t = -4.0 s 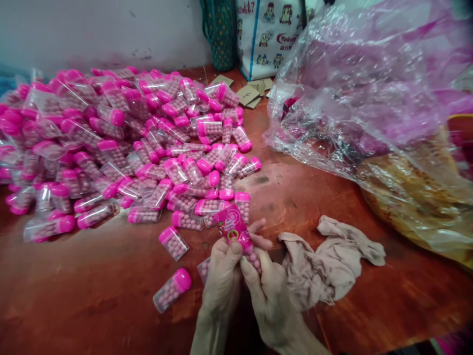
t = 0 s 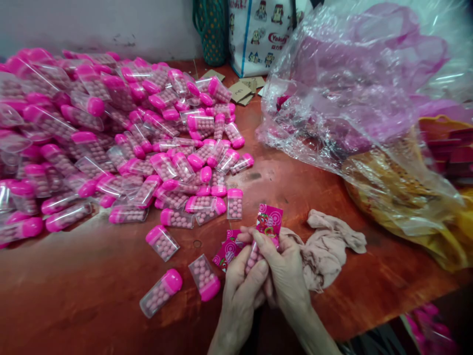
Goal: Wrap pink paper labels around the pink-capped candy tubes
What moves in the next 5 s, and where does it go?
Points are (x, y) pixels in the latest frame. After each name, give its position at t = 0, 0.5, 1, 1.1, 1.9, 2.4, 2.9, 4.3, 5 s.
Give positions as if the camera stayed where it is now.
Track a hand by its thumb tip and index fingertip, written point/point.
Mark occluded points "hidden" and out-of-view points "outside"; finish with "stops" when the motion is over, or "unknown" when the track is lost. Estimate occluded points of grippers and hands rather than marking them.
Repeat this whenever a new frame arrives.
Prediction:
pink-capped candy tube: (256, 252) (256, 248) (261, 260) (261, 265) (280, 278) (267, 275) (258, 267) (264, 299) (255, 288)
pink printed label sleeve: (269, 223) (269, 218) (270, 224) (270, 227) (286, 240) (279, 239) (263, 230) (238, 257) (240, 252)
left hand: (266, 259)/(268, 256) (263, 254)/(269, 256) (270, 267)/(272, 268) (270, 271)/(271, 269) (279, 280)/(284, 286) (277, 282)/(276, 282) (267, 274)/(267, 271) (251, 281)/(245, 260) (248, 271)/(258, 262)
right hand: (255, 234)/(246, 230) (266, 231)/(250, 228) (286, 244)/(275, 234) (280, 250)/(273, 249) (305, 255)/(300, 260) (294, 257)/(285, 256) (287, 257)/(276, 253) (262, 280)/(266, 306) (250, 290)/(243, 301)

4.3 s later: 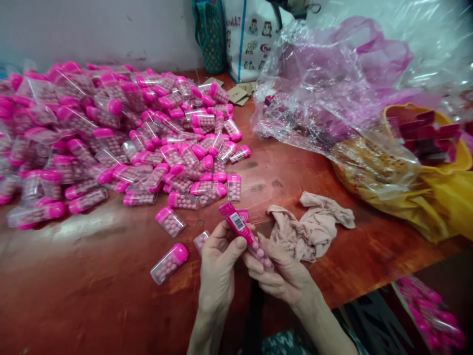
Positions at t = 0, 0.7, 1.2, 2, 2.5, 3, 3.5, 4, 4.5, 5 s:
pink-capped candy tube: (258, 251) (251, 247) (249, 244) (251, 238) (253, 231) (254, 234) (251, 236) (253, 243) (246, 234) (245, 243)
pink printed label sleeve: (236, 221) (238, 219) (235, 221) (229, 216) (235, 209) (233, 212) (231, 214) (235, 219) (222, 215) (221, 223)
left hand: (246, 236)/(242, 223) (244, 233)/(254, 228) (242, 230)/(243, 231) (245, 229)/(244, 226) (243, 230)/(247, 224) (248, 234)/(253, 234) (242, 230)/(248, 225) (250, 230)/(258, 224) (220, 220)/(237, 214) (220, 223)/(239, 219)
right hand: (257, 239)/(260, 258) (246, 246)/(241, 259) (245, 253)/(245, 238) (246, 249)/(242, 245) (251, 237)/(247, 249) (249, 239)/(249, 254) (248, 243)/(246, 257) (249, 250)/(248, 261) (244, 239)/(248, 254) (244, 249)/(237, 255)

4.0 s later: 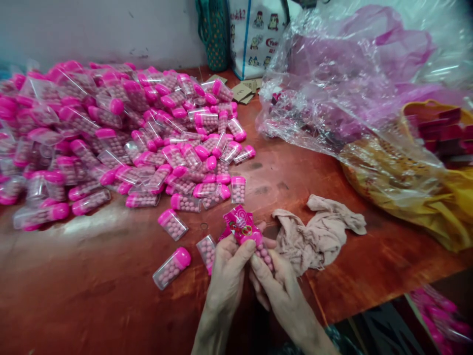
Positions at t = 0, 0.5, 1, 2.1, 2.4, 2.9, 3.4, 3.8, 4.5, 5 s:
pink-capped candy tube: (259, 250) (251, 241) (251, 251) (242, 251) (248, 248) (246, 249) (245, 248) (247, 247) stops
pink printed label sleeve: (240, 224) (226, 220) (225, 229) (221, 228) (227, 225) (224, 227) (220, 229) (222, 230) (222, 233) (221, 227)
left hand: (256, 238)/(264, 231) (225, 226)/(242, 219) (224, 228)/(245, 225) (222, 226)/(242, 224) (227, 229)/(234, 232) (231, 232)/(229, 230) (226, 231)/(223, 232) (227, 236)/(224, 237) (231, 241)/(225, 239) (228, 234)/(225, 231)
right hand: (254, 258)/(253, 268) (249, 246)/(254, 262) (249, 258)/(242, 263) (250, 256)/(250, 282) (257, 251)/(253, 274) (256, 251)/(252, 271) (257, 247)/(257, 270) (258, 246)/(258, 267) (257, 244)/(257, 262) (257, 240)/(256, 261)

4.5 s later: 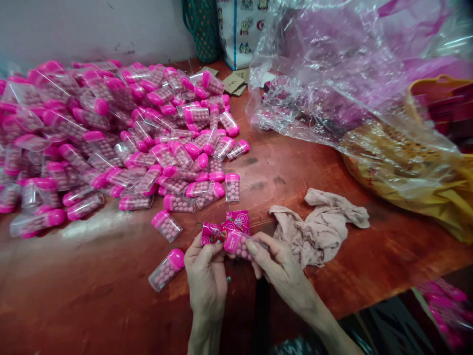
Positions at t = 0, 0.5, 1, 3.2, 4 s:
pink-capped candy tube: (239, 246) (240, 244) (240, 244) (239, 237) (265, 249)
pink printed label sleeve: (214, 234) (212, 228) (213, 227) (222, 211) (268, 212)
left hand: (223, 242)/(217, 240) (219, 235)/(216, 232) (222, 235)/(218, 230) (240, 237)/(251, 235) (276, 253)/(279, 259)
right hand: (250, 244)/(250, 263) (250, 240)/(250, 261) (250, 239)/(250, 260) (253, 244)/(239, 244) (278, 241)/(265, 246)

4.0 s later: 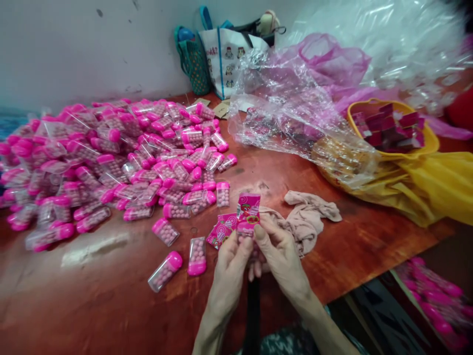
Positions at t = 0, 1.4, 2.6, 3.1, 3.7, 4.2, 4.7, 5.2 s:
pink-capped candy tube: (246, 239) (232, 243) (102, 330) stops
pink printed label sleeve: (248, 209) (224, 228) (100, 327) stops
pink printed label sleeve: (220, 234) (220, 234) (220, 234) (220, 234) (222, 232) (223, 237) (220, 247) (214, 251)
pink-capped candy tube: (165, 271) (165, 271) (165, 271) (166, 267) (166, 250) (163, 254) stops
pink-capped candy tube: (197, 255) (197, 255) (197, 255) (195, 251) (190, 228) stops
left hand: (254, 240)/(258, 246) (223, 232)/(228, 232) unknown
right hand: (253, 228)/(245, 235) (236, 249)/(233, 251) (269, 250)/(265, 242) (258, 242)/(258, 242) (228, 238)/(226, 238) (230, 243)/(227, 227) (224, 248)/(219, 256) (219, 254)/(218, 264)

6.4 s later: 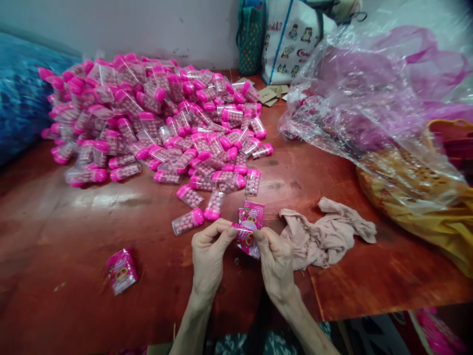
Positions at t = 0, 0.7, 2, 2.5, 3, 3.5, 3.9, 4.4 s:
left hand: (237, 230)/(239, 237) (240, 234)/(239, 238) (241, 235)/(239, 243) (244, 236)/(245, 237) (240, 233)/(243, 237) (241, 235)/(238, 247) (247, 240)/(246, 237) (241, 234)/(245, 235)
right hand: (255, 232)/(255, 253) (258, 228)/(259, 250) (257, 229)/(251, 237) (258, 228)/(253, 239) (254, 231)/(248, 236) (253, 235)/(248, 234) (256, 231)/(247, 237) (253, 233)/(252, 230)

